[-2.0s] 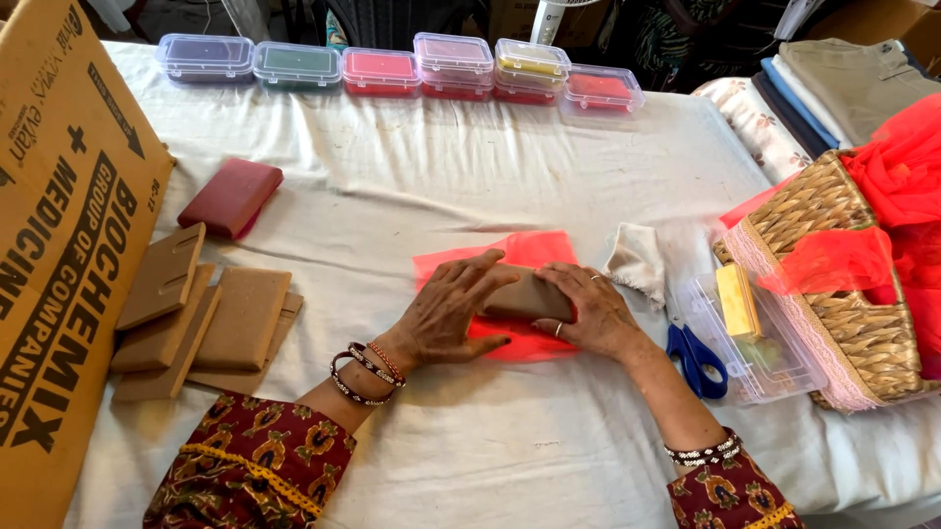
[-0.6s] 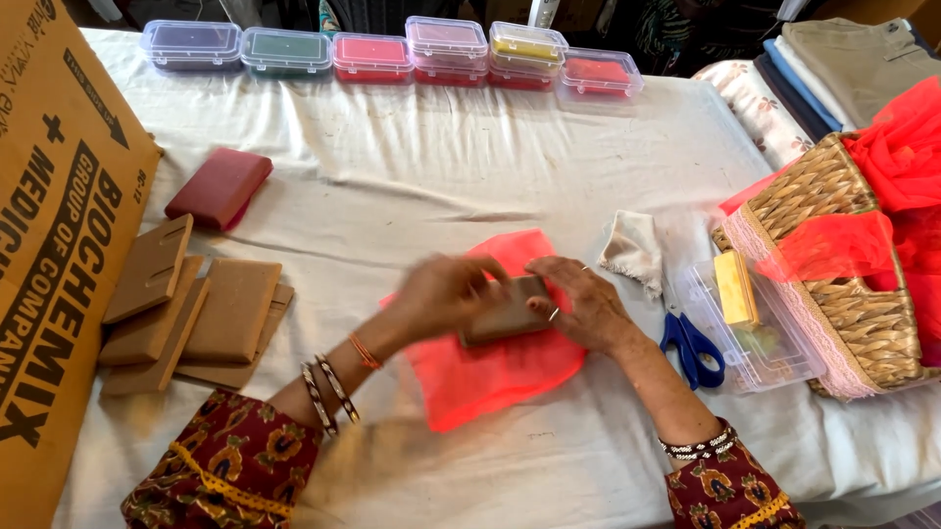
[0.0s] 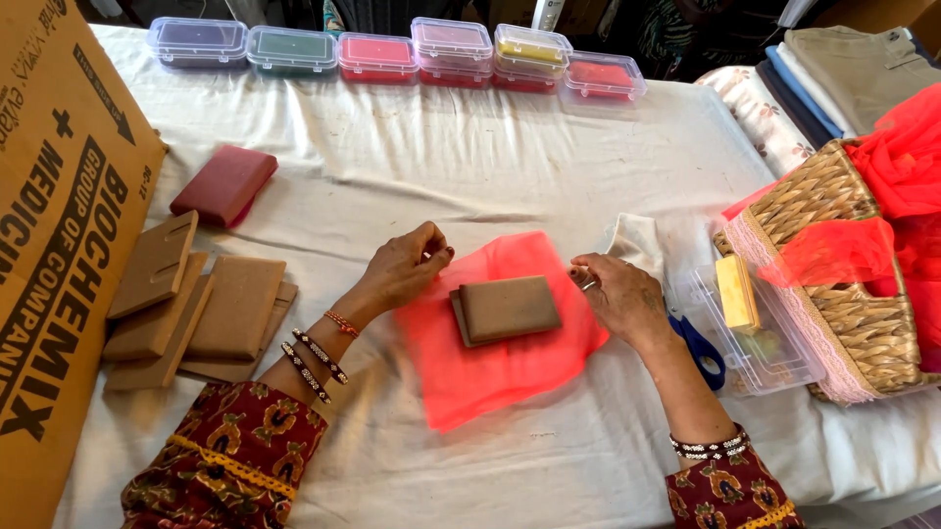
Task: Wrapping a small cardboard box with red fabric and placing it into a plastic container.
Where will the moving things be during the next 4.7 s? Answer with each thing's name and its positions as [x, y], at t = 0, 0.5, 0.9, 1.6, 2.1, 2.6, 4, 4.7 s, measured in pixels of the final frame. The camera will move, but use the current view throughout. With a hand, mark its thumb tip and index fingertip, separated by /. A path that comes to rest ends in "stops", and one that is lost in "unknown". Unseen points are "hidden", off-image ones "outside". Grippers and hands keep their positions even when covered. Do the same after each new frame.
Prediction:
sheer red fabric piece: [498, 332] [502, 332] [503, 332] [501, 330] [502, 330] [499, 328] [517, 297] [510, 293]
left hand: [452, 256]/[441, 253] [432, 297]/[417, 295] [457, 264]/[442, 272] [475, 297]/[493, 294] [501, 310]/[495, 284] [453, 331]/[466, 330] [497, 299]/[497, 271] [497, 301]/[501, 272]
right hand: [569, 272]/[576, 264] [569, 310]/[603, 307] [574, 304]/[583, 314] [534, 309]/[521, 302] [520, 320]/[509, 284] [518, 316]/[509, 306] [543, 325]/[570, 322] [519, 307]/[509, 289]

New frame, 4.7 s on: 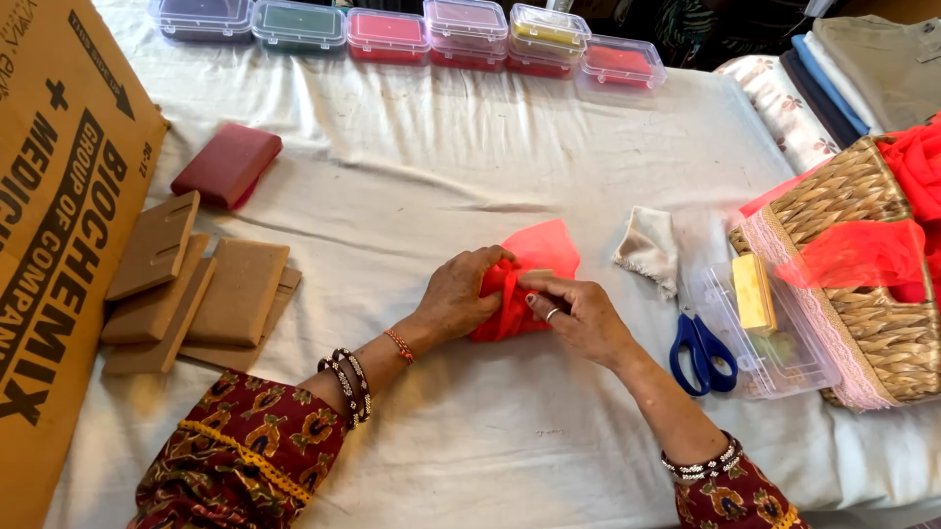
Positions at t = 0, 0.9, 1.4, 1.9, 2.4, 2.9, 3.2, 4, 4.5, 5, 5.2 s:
left hand: [506, 293]/[511, 263] [510, 299]/[509, 236] [511, 305]/[485, 269] [501, 298]/[508, 282] [506, 297]/[506, 294] [506, 299]/[506, 294] [505, 299]/[508, 291] [505, 297]/[507, 292] [509, 299]/[507, 293] [508, 300]/[518, 269] [513, 299]/[517, 289]
right hand: [529, 299]/[518, 280] [516, 306]/[577, 230] [514, 307]/[576, 242] [521, 303]/[575, 234] [553, 271]/[553, 248] [571, 270]/[575, 238] [548, 275]/[547, 263] [551, 279]/[555, 272] [531, 303]/[532, 296] stops

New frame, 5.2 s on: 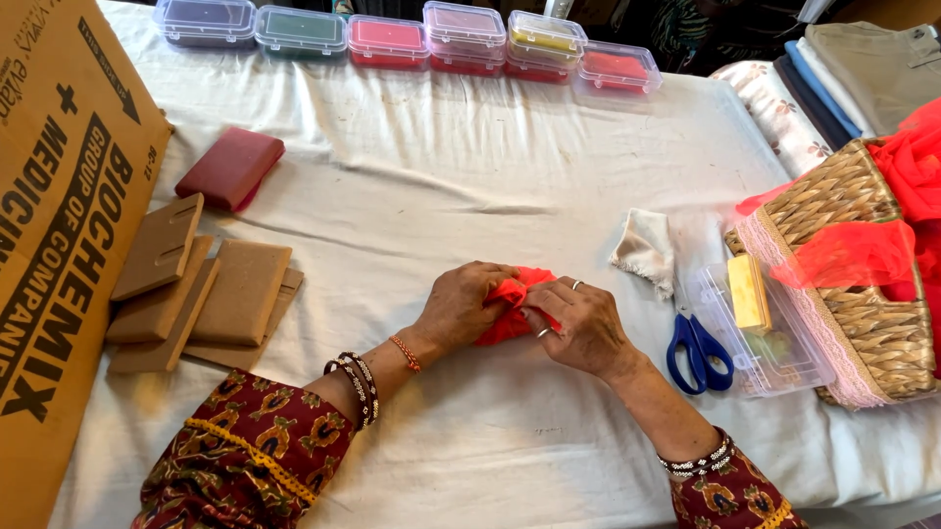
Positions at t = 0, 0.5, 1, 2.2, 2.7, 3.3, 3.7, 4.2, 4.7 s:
left hand: [513, 301]/[517, 290] [513, 301]/[516, 288] [503, 303]/[518, 297] [511, 301]/[511, 258] [513, 301]/[490, 265] [526, 313]/[515, 259] [517, 301]/[523, 286] [519, 300]/[520, 289] [512, 303]/[518, 294]
right hand: [527, 309]/[528, 302] [530, 305]/[529, 289] [533, 305]/[533, 297] [522, 310]/[528, 301] [525, 313]/[533, 305] [530, 318]/[534, 267] [536, 300]/[539, 277] [538, 304]/[540, 295] [531, 306]/[537, 300]

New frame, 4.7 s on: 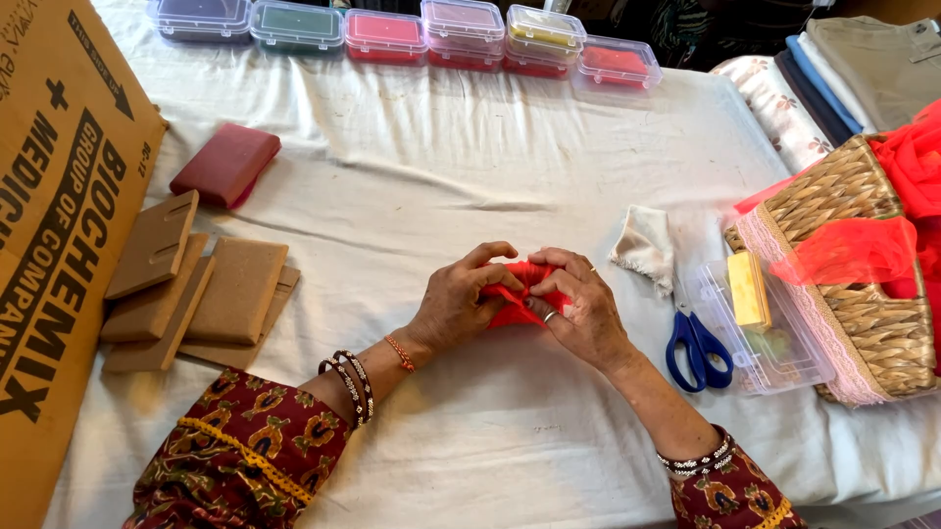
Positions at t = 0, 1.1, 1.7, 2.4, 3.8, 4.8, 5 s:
left hand: [509, 300]/[515, 292] [520, 308]/[511, 253] [520, 312]/[515, 255] [519, 312]/[514, 256] [500, 275]/[511, 247] [523, 309]/[519, 267] [521, 309]/[516, 273]
right hand: [528, 303]/[534, 298] [530, 299]/[537, 289] [527, 302]/[534, 266] [527, 299]/[535, 259] [521, 317]/[528, 265] [530, 317]/[533, 267] [528, 316]/[545, 253]

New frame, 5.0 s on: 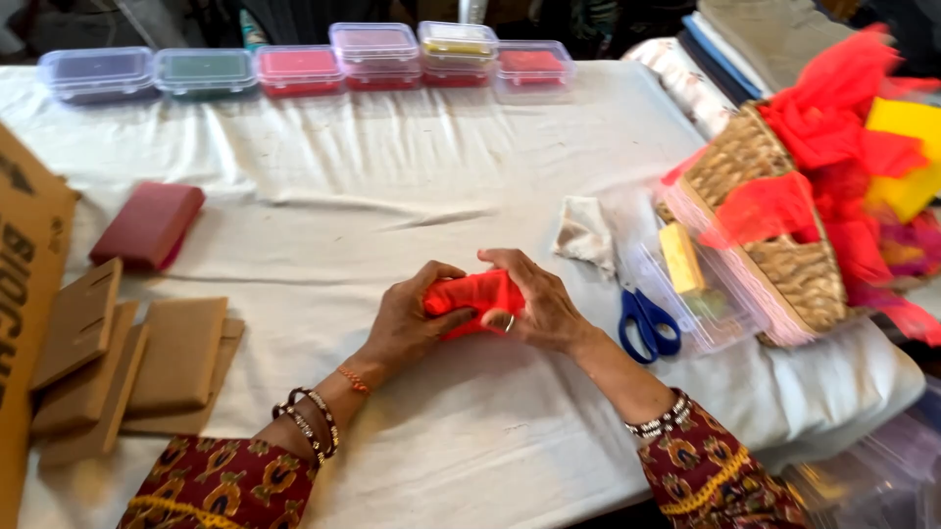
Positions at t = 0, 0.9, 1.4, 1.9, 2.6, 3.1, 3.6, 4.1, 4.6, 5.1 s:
sheer red fabric piece: [473, 300] [481, 301] [500, 302] [493, 299] [486, 301] [491, 302] [484, 291] [456, 261] [460, 263] [470, 266]
clear plastic container with hinged lid: hidden hidden outside outside [587, 199] [525, 217] [517, 218] [489, 240] [492, 247] [471, 251]
left hand: [471, 314]/[461, 279] [474, 312]/[461, 280] [494, 313]/[480, 281] [484, 311]/[469, 279] [477, 312]/[462, 280] [483, 315]/[469, 282] [477, 295]/[464, 273] [441, 261]/[430, 248] [445, 262]/[433, 248] [464, 279]/[440, 252]
right hand: [478, 319]/[485, 256] [881, 363]/[878, 359] [830, 506]/[895, 524] outside [545, 251]/[552, 222] [505, 260]/[517, 239] [530, 243]/[532, 235] [488, 288]/[483, 276] [531, 238]/[532, 238] [525, 247]/[530, 230]

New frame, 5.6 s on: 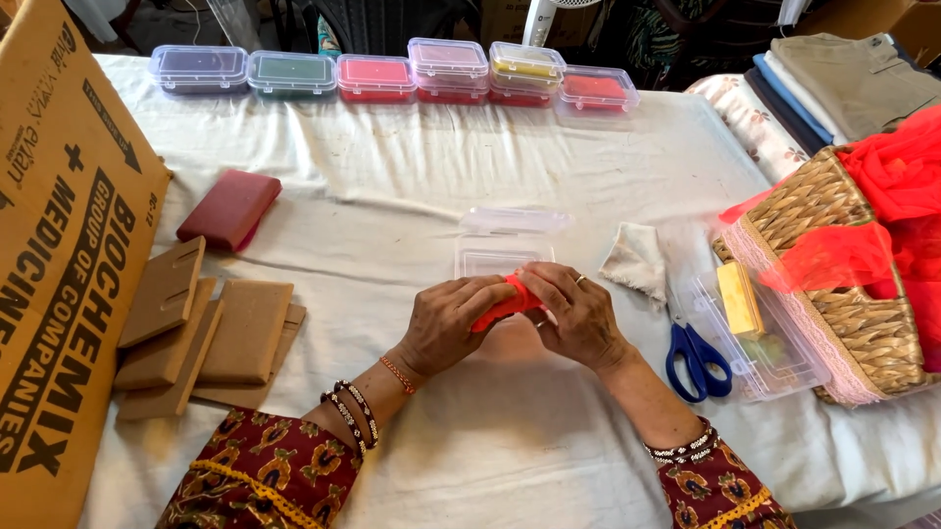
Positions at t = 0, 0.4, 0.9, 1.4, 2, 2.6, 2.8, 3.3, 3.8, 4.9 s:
sheer red fabric piece: [506, 300] [511, 278] [521, 262] [527, 255] [532, 251] [508, 277] [511, 279] [514, 283] stops
clear plastic container with hinged lid: [509, 264] [509, 264] [525, 255] [525, 257] [524, 263] [517, 275] stops
left hand: [508, 309]/[511, 287] [515, 312]/[499, 264] [498, 295]/[478, 241] [503, 305]/[491, 297] [502, 309]/[490, 273] [479, 278]/[475, 266] [482, 282]/[475, 266] [480, 289]/[476, 270] [492, 285]/[486, 290] [477, 266]/[474, 256]
right hand: [523, 303]/[522, 271] [540, 283]/[539, 259] [555, 271]/[555, 249] [566, 269]/[562, 245] [568, 265]/[567, 241] [544, 293]/[533, 266] [540, 301]/[534, 266] [522, 300]/[536, 277] [561, 282]/[560, 297] [612, 253]/[608, 253]

